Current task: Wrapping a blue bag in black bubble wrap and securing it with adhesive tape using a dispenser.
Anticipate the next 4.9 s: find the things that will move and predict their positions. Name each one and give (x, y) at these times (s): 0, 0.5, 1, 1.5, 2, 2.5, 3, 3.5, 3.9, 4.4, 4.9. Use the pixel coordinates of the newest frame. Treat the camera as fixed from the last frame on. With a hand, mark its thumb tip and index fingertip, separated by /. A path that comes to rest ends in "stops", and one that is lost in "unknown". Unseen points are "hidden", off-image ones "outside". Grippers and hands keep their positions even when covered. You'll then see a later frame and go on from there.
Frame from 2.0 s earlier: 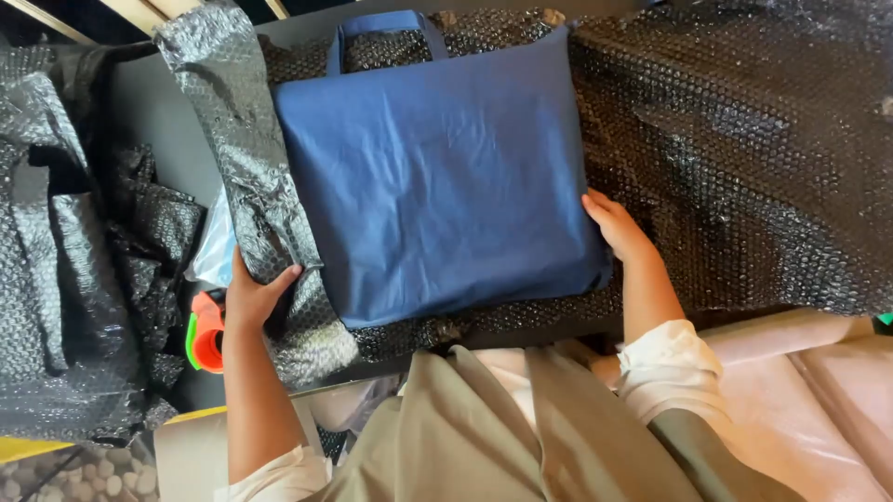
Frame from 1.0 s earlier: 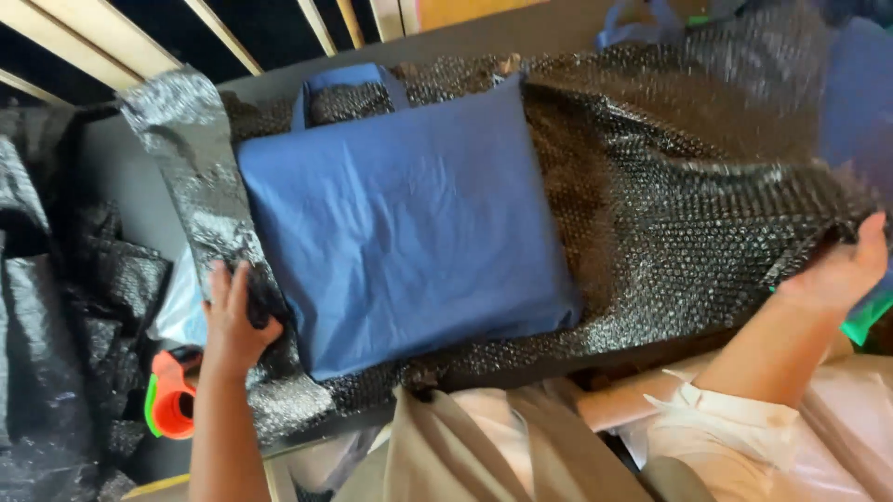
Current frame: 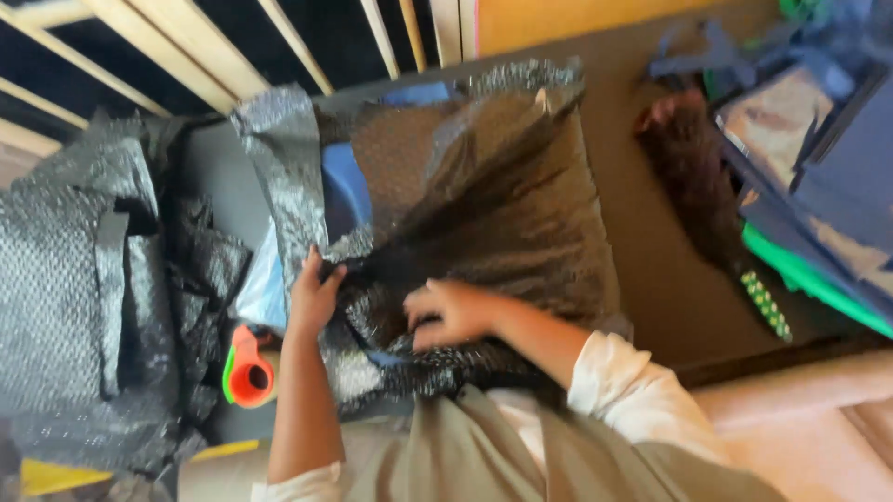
large black bubble wrap sheet: (460, 237) (454, 252) (443, 249) (417, 209) (409, 211) (409, 208) (446, 226) (462, 234) (456, 232) (455, 244) (437, 243)
left hand: (342, 273)/(317, 250) (337, 282)/(329, 266) (328, 277)/(317, 266) (308, 283)/(307, 278) (315, 289)/(295, 262) (329, 302)/(315, 268) (335, 309)/(321, 246) (327, 303)/(335, 264) (342, 263)/(312, 231) (338, 268)/(313, 243) (303, 343)/(267, 323)
right hand: (420, 344)/(421, 330) (561, 119)/(542, 84) (474, 103)/(481, 76) (372, 64)/(378, 56) (314, 151)/(319, 141) (286, 129)/(274, 98) (361, 332)/(357, 315) (346, 352)/(344, 340) (363, 421)/(356, 389) (454, 361)/(439, 345) (590, 250)/(607, 224)

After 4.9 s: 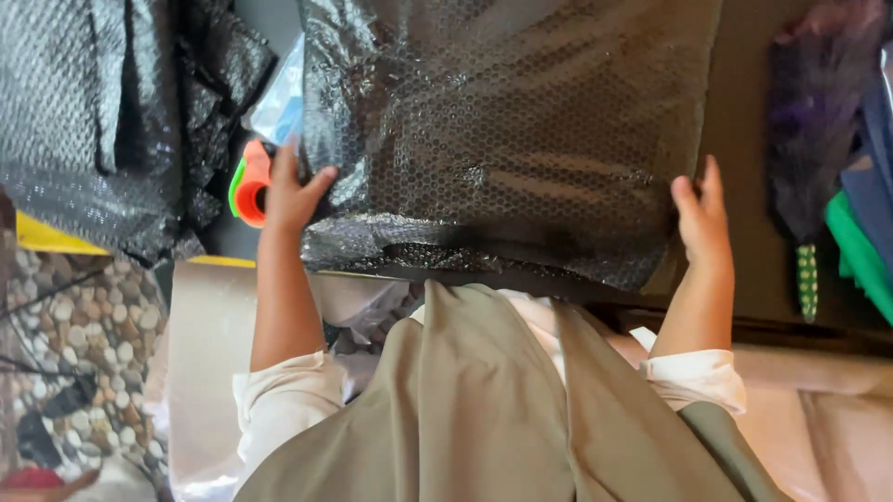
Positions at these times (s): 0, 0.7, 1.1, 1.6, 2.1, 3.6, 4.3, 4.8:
large black bubble wrap sheet: (502, 119) (528, 96) (543, 115) stops
orange tape dispenser: (253, 185) (253, 185) (211, 198) (246, 238) (324, 265) (385, 260) (401, 248) (403, 253)
left hand: (331, 174)/(296, 137) (341, 192)/(299, 159) (254, 227)/(165, 192) (236, 277)/(214, 208) (328, 329)/(298, 259) (395, 311)/(361, 257) (396, 280)/(376, 249) (400, 297)/(372, 254)
right hand: (680, 182)/(707, 160) (630, 185)/(678, 134) (350, 258)/(333, 223) (293, 255)/(292, 213) (299, 245)/(299, 212) (412, 241)/(431, 214) (410, 233)/(446, 205) (415, 228)/(438, 201)

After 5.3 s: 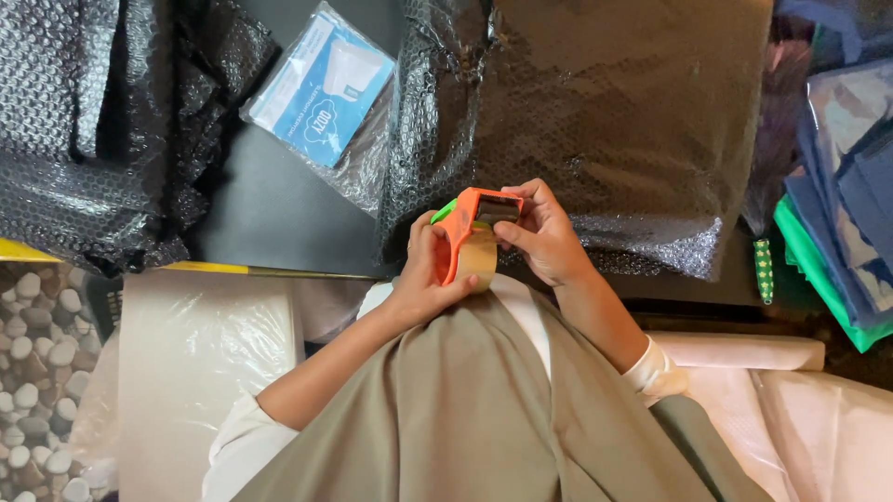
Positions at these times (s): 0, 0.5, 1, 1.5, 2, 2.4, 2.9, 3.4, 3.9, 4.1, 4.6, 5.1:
orange tape dispenser: (470, 241) (469, 236) (470, 240) (472, 237) (473, 241) (474, 239) (477, 240) (482, 245) (490, 247) (492, 253) stops
left hand: (483, 282)/(451, 242) (482, 279)/(451, 239) (486, 285)/(454, 241) (484, 276)/(457, 240) (484, 280)/(459, 241) (485, 287)/(459, 240) (486, 281)/(466, 238) (485, 288)/(470, 242) (488, 292)/(477, 244) (484, 283)/(478, 249) (487, 275)/(482, 258) (490, 273)/(484, 257)
right hand: (495, 226)/(505, 190) (496, 214)/(498, 202) (509, 213)/(509, 213) (543, 202)/(538, 189) (511, 220)/(519, 200) (518, 214)/(520, 197) (511, 221)/(501, 214) (520, 224)/(514, 222) (529, 216)/(526, 229) (528, 234)/(535, 239) (536, 268)/(543, 262) (537, 290)/(542, 288)

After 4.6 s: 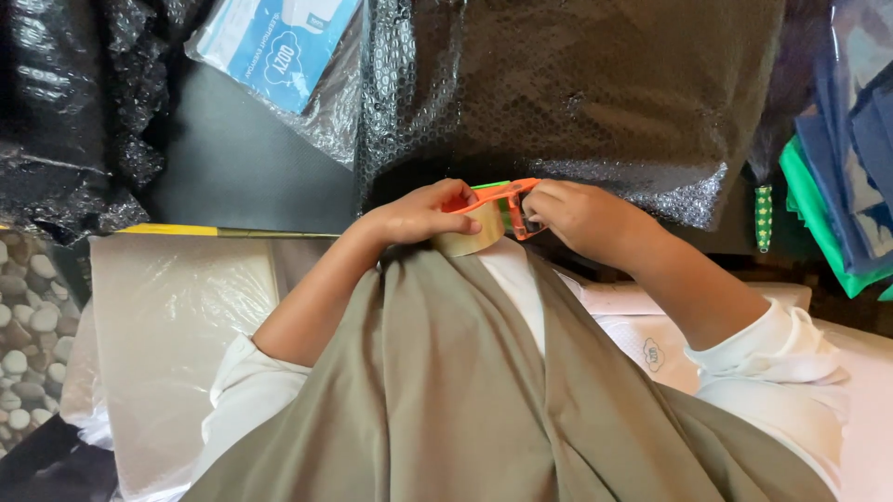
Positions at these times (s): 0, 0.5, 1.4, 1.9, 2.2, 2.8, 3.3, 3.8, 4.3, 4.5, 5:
large black bubble wrap sheet: (569, 81) (569, 81) (569, 81) (569, 81) (569, 81) (569, 81) (569, 81) (587, 22) (591, 23) stops
orange tape dispenser: (484, 216) (481, 216) (367, 209) (301, 267) (288, 274) (221, 153) (247, 145) stops
clear tape strip: hidden hidden (405, 235) (340, 223) (334, 237) (483, 156) outside outside outside outside outside
left hand: (479, 233)/(471, 214) (482, 231)/(474, 213) (359, 255)/(327, 251) (238, 330)/(233, 309) (222, 342)/(231, 316) (255, 197)/(213, 182) (456, 32)/outside (467, 56)/outside outside outside outside
right hand: (530, 223)/(538, 217) (533, 247)/(538, 245) (446, 233)/(450, 223) (373, 196)/(389, 188) (331, 211)/(342, 217) (515, 176)/(515, 153) (531, 20)/outside outside outside outside outside

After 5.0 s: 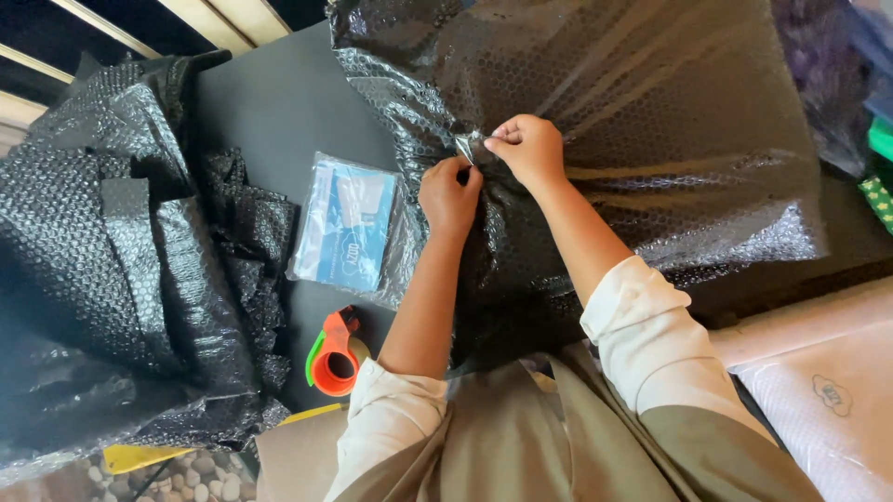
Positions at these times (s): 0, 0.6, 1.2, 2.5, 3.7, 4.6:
large black bubble wrap sheet: (593, 139) (590, 139) (598, 134) (551, 179) stops
orange tape dispenser: (338, 356) (338, 356) (338, 356) (334, 382) (428, 418) (488, 493)
clear tape strip: (472, 142) (488, 135) hidden (434, 176) stops
left hand: (472, 170)/(467, 170) (472, 163)/(474, 138) (478, 180)/(472, 153) (340, 408)/(298, 388) (440, 475)/(433, 467) outside
right hand: (492, 146)/(499, 138) (491, 142)/(516, 98) (481, 193)/(486, 139) (353, 411)/(333, 381) (423, 440)/(435, 428) (466, 414)/(483, 409)

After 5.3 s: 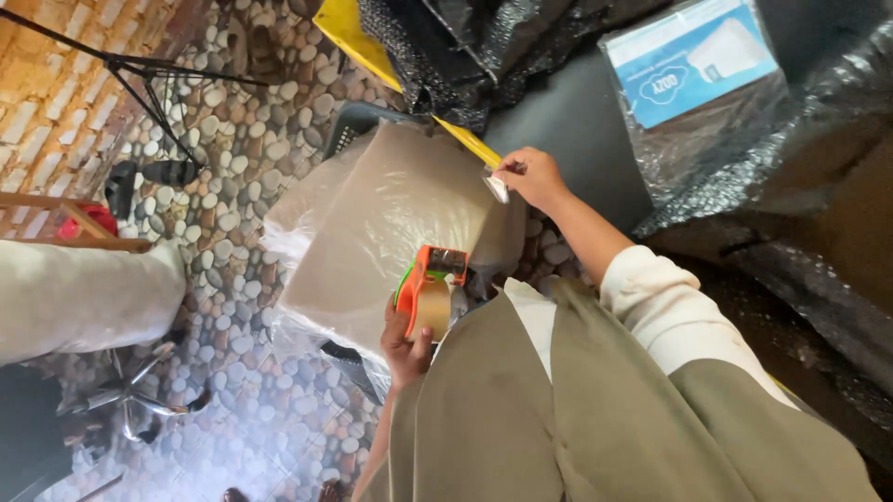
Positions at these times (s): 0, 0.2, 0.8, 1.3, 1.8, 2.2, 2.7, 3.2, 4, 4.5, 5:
orange tape dispenser: (430, 290) (395, 273) (428, 241) (468, 225) (506, 236) (530, 252) (538, 273) (472, 266) (400, 231) (423, 220) (481, 212)
clear tape strip: (497, 185) (474, 161) (478, 148) (465, 141) stops
clear tape strip: hidden hidden hidden hidden hidden (576, 244) (586, 209) (524, 243) (497, 157) (483, 141) (485, 140)
left hand: (434, 329)/(419, 298) (401, 305)/(390, 287) (423, 270)/(421, 274) (470, 256)/(456, 267) (511, 258)/(482, 273) (526, 277)/(509, 278) (544, 319)/(514, 314) (492, 304)/(462, 301) (405, 262)/(395, 255) (416, 251)/(416, 246) (479, 248)/(468, 250)
right hand: (499, 174)/(501, 167) (485, 151)/(487, 148) (483, 135)/(501, 136) (492, 204)/(497, 187) (539, 226)/(550, 221) (597, 234)/(603, 228) (602, 191)/(608, 185) (507, 237)/(505, 232) (501, 158)/(504, 152) (492, 160)/(492, 146) (515, 191)/(517, 187)

